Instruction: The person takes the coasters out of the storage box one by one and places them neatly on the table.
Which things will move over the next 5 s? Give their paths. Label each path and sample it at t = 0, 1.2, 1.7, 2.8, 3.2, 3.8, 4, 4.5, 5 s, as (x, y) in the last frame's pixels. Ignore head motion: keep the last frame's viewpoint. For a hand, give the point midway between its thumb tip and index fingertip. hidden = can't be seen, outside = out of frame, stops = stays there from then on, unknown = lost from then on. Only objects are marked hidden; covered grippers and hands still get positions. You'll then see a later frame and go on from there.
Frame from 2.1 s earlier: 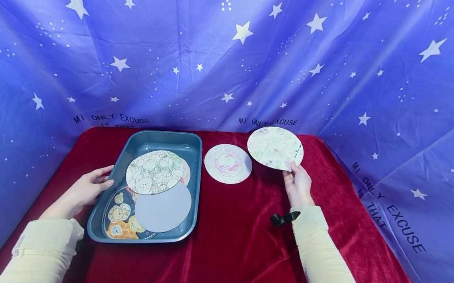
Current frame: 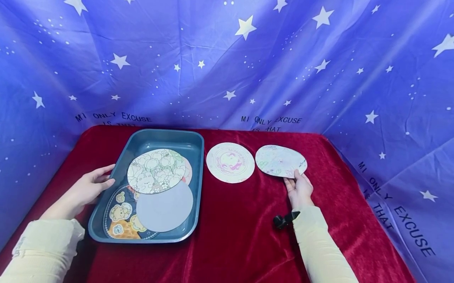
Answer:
right hand: (303, 169) (296, 175) (297, 174) (301, 175) (302, 175) (303, 175) (304, 175) (297, 173) (291, 167)

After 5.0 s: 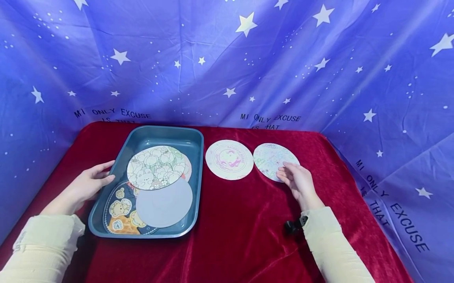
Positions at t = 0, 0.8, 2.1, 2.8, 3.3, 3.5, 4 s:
right hand: (290, 165) (279, 158) (257, 152) (243, 152) (231, 152) (228, 153) (219, 155)

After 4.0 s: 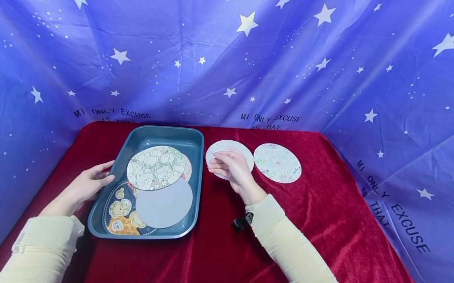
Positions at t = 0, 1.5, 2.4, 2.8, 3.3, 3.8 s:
right hand: (219, 156) (195, 163) (191, 166) (188, 164) stops

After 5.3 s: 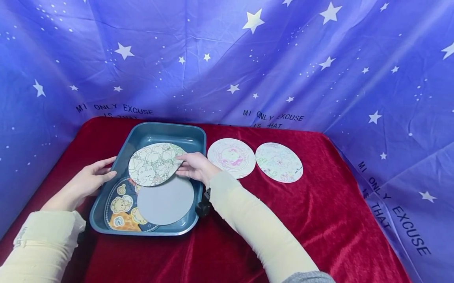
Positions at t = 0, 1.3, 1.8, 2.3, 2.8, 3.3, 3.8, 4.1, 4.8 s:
green coaster with tulips and bunnies: (157, 164) (155, 162) (155, 155) (155, 151) (161, 149) (167, 147) (180, 148) (186, 149) (197, 151)
right hand: (182, 157) (177, 157) (176, 153) (178, 148) (184, 147) (194, 146) (206, 150) (212, 151) (223, 155)

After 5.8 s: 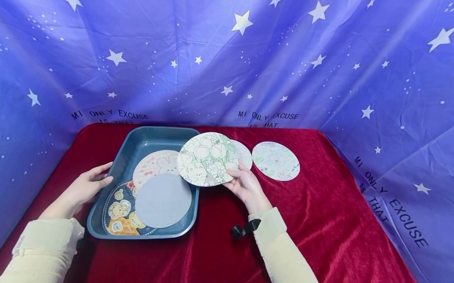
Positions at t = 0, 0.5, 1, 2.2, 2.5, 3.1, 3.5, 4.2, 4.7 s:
green coaster with tulips and bunnies: (208, 159) (217, 164) (226, 164) (249, 159) (253, 158) (264, 155) (271, 154) (283, 150) (289, 149)
right hand: (233, 164) (242, 170) (251, 172) (274, 170) (278, 169) (288, 166) (294, 163) (306, 159) (310, 158)

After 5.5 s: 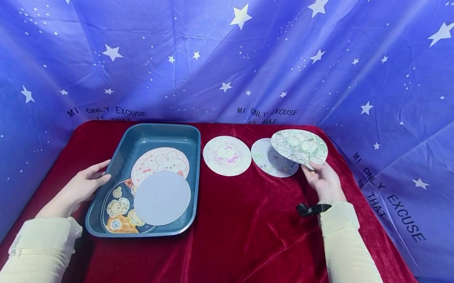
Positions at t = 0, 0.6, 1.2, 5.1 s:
green coaster with tulips and bunnies: (299, 148) (307, 150) (313, 151) hidden
right hand: (318, 156) (324, 159) (331, 160) unknown

